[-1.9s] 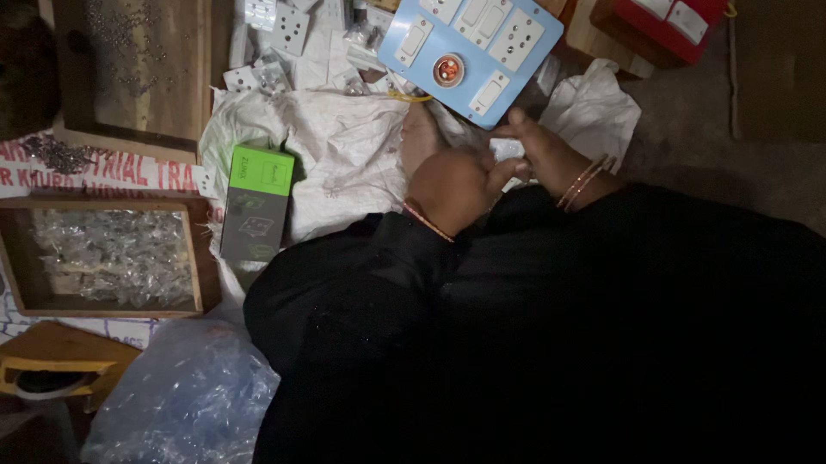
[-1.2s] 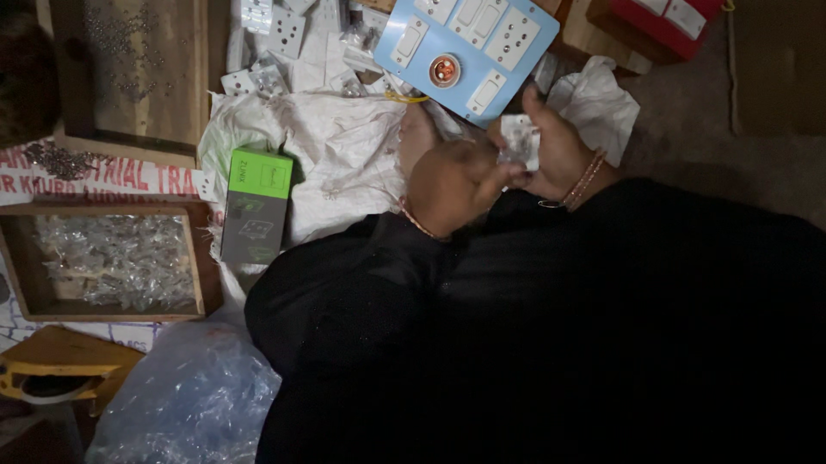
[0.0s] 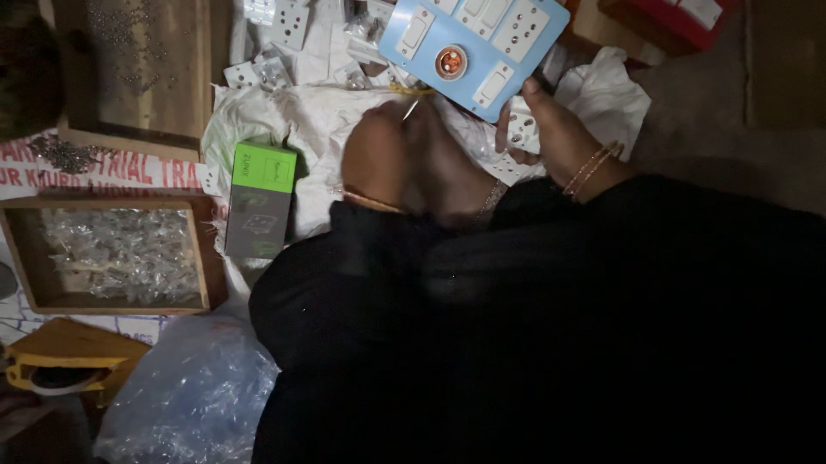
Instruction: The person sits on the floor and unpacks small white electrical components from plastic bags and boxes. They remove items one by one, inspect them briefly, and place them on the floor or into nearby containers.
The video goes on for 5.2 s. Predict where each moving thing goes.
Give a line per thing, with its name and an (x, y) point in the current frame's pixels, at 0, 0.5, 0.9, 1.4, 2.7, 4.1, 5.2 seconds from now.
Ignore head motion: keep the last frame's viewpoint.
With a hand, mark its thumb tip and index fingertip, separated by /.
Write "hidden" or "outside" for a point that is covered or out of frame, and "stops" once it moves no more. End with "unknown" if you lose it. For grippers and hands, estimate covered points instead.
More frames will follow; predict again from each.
white socket module: (521, 126) (516, 132) (519, 125) (519, 123) (492, 154) hidden hidden
small screwdriver: (410, 111) hidden hidden hidden hidden (489, 173) (485, 172)
left hand: (420, 120)/(408, 116) (512, 159)/(499, 115) (508, 159)/(507, 154) (496, 135)/(480, 144) (474, 132)/(468, 140) (493, 163)/(493, 151) (490, 188)/(484, 181)
right hand: (535, 84)/(505, 113) (528, 84)/(487, 109) (538, 79)/(496, 98) (532, 88)/(497, 114) (478, 186)/(482, 170) (580, 89)/(556, 84) (566, 79)/(575, 80)

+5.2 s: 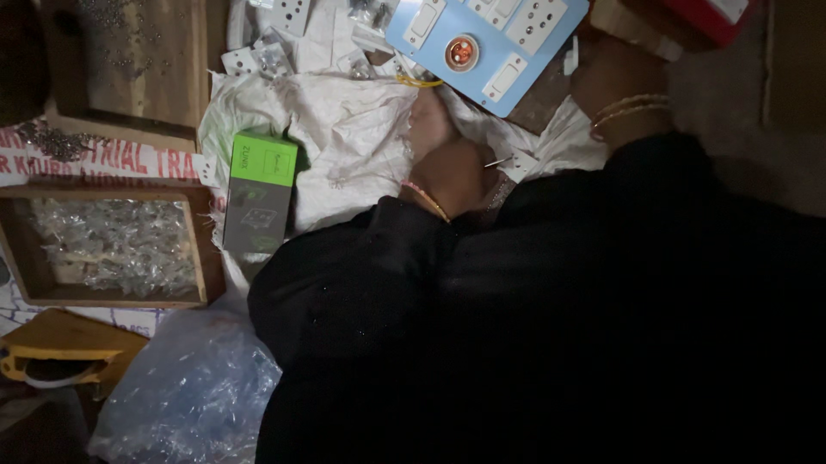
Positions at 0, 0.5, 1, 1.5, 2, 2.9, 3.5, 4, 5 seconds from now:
white socket module: (572, 55) (565, 55) (561, 71) (515, 126) (516, 126) (569, 86) (559, 89) (553, 88) (560, 107)
clear plastic wrapper: hidden hidden hidden (574, 177) (564, 186) (534, 134) (518, 110) (459, 224) hidden
clear plastic wrapper: hidden hidden hidden (517, 129) (516, 127) (570, 88) (559, 90) (555, 90) (559, 109)
left hand: (497, 181)/(491, 173) (494, 182)/(488, 172) (494, 177)/(489, 166) (527, 156)/(519, 116) (531, 154)/(521, 102) (542, 168)/(535, 110) (514, 133)/(521, 108) (454, 228)/(451, 206) (219, 274)/(207, 273)
right hand: (579, 66)/(587, 67) (550, 69)/(587, 83) (580, 93)/(585, 87) (547, 122)/(547, 152) (529, 129)/(523, 156) (600, 73)/(533, 70) (586, 94)/(536, 74) (559, 93)/(516, 79) (589, 98)/(550, 94)

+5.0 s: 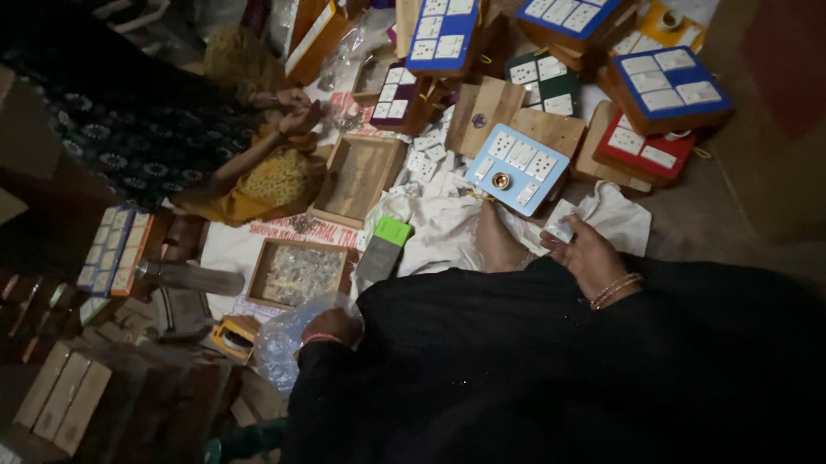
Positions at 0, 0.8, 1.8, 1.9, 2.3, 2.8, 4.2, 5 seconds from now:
white socket module: (560, 222) (555, 220) (551, 243) (547, 247) (549, 280) (540, 289) (551, 285) (537, 279)
small screwdriver: hidden hidden (454, 294) (484, 305) (519, 284) hidden hidden hidden
clear plastic wrapper: (560, 223) (555, 221) (551, 244) (547, 248) (549, 281) (540, 290) (551, 286) (537, 280)
left hand: (352, 319)/(345, 321) (333, 305)/(332, 305) (465, 304)/(450, 295) (488, 313)/(474, 302) (524, 303)/(506, 287) (554, 316)/(514, 284) (553, 316)/(529, 315) (542, 295)/(524, 323)
right hand: (572, 214)/(557, 218) (566, 214)/(548, 217) (555, 242)/(551, 220) (560, 243)/(549, 227) (560, 256)/(541, 258) (543, 264)/(538, 270) (552, 256)/(535, 264) (547, 258)/(532, 261)

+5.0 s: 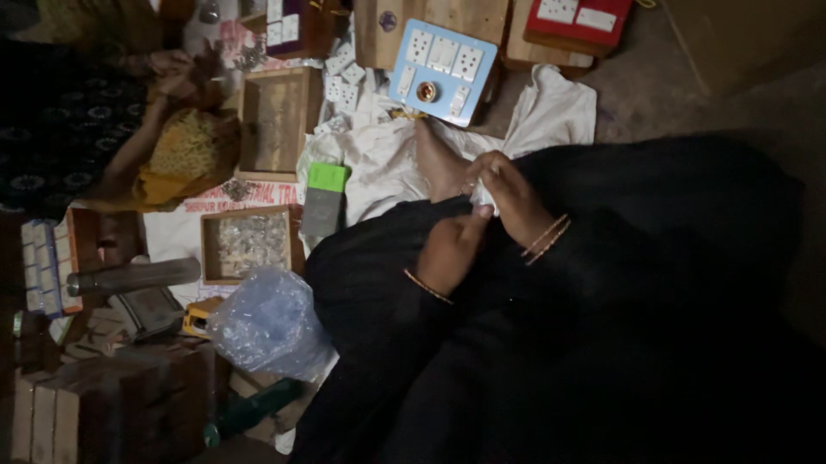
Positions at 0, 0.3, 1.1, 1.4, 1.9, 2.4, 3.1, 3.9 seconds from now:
white socket module: (484, 195) (496, 194) (482, 199) (480, 215) (473, 214) (472, 217) (491, 201) (489, 207)
clear plastic wrapper: (484, 196) (496, 197) (482, 202) (481, 219) (475, 216) (473, 218) (492, 229) (504, 235)
left hand: (491, 212)/(482, 245) (510, 232)/(473, 218) (496, 223)/(469, 238) (475, 208)/(460, 226) (490, 225)/(458, 232) (486, 230)/(461, 238) (502, 246)/(476, 240) (484, 217)/(478, 206)
right hand: (488, 169)/(476, 175) (497, 161)/(479, 182) (472, 174)/(466, 182) (474, 196)/(457, 205) (471, 187)/(461, 211) (472, 195)/(462, 224) (492, 161)/(470, 195) (485, 174)/(462, 187)

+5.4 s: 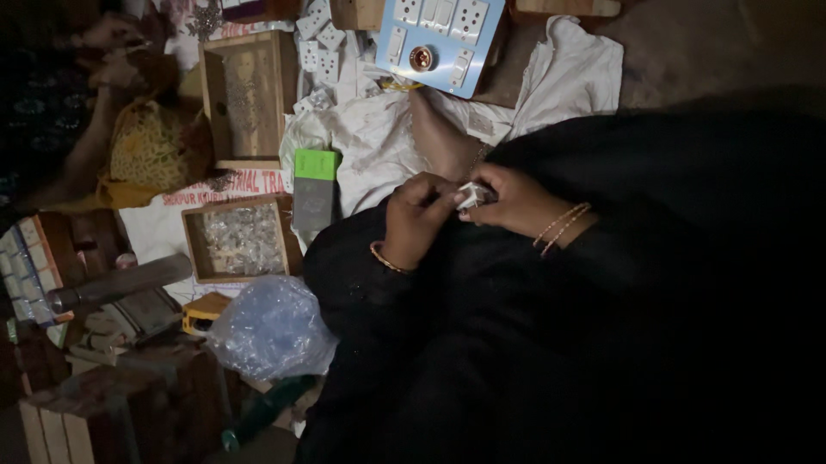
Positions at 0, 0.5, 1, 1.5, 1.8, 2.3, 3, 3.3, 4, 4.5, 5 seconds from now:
white socket module: (470, 196) (461, 213) (465, 222) (468, 233) (464, 200) (475, 185) (466, 188) (413, 157) hidden hidden hidden
left hand: (459, 195)/(450, 192) (451, 198)/(455, 204) (460, 202)/(458, 209) (458, 212)/(461, 210) (441, 193)/(447, 192) (455, 186)/(450, 192) (467, 200)/(458, 190) (410, 151)/(405, 144) (479, 135)/(482, 113) (506, 130)/(481, 98) (499, 117)/(477, 100)
right hand: (464, 221)/(463, 196) (468, 235)/(449, 173) (468, 245)/(441, 164) (465, 260)/(432, 171) (461, 227)/(450, 191) (472, 182)/(467, 174) (459, 213)/(462, 176) (470, 218)/(472, 178) (470, 241)/(485, 226) (469, 246)/(481, 231) (468, 249)/(474, 230)

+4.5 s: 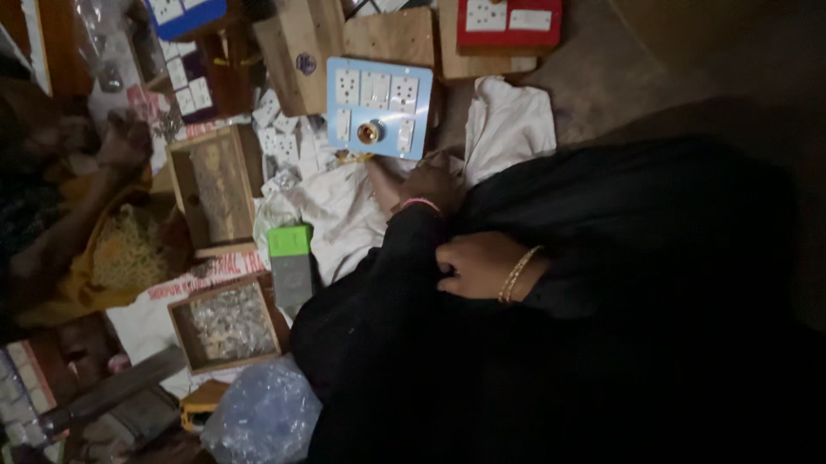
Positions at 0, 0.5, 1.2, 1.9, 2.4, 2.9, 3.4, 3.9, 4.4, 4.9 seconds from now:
small screwdriver: hidden hidden hidden hidden hidden hidden hidden hidden (251, 414) (286, 413)
left hand: (467, 176)/(441, 151) (459, 165)/(439, 153) (448, 160)/(434, 142) outside outside (610, 209)/(601, 154) (469, 316)/(431, 268) (455, 308)/(446, 292) (261, 421)/(260, 415) (292, 423)/(284, 414)
right hand: (443, 288)/(452, 272) (443, 291)/(447, 272) (442, 284)/(447, 266) (446, 291)/(438, 270) (462, 274)/(441, 255) (457, 252)/(432, 225) (452, 268)/(438, 241) (465, 269)/(461, 261) (451, 297)/(440, 282) (359, 416)/(326, 408)

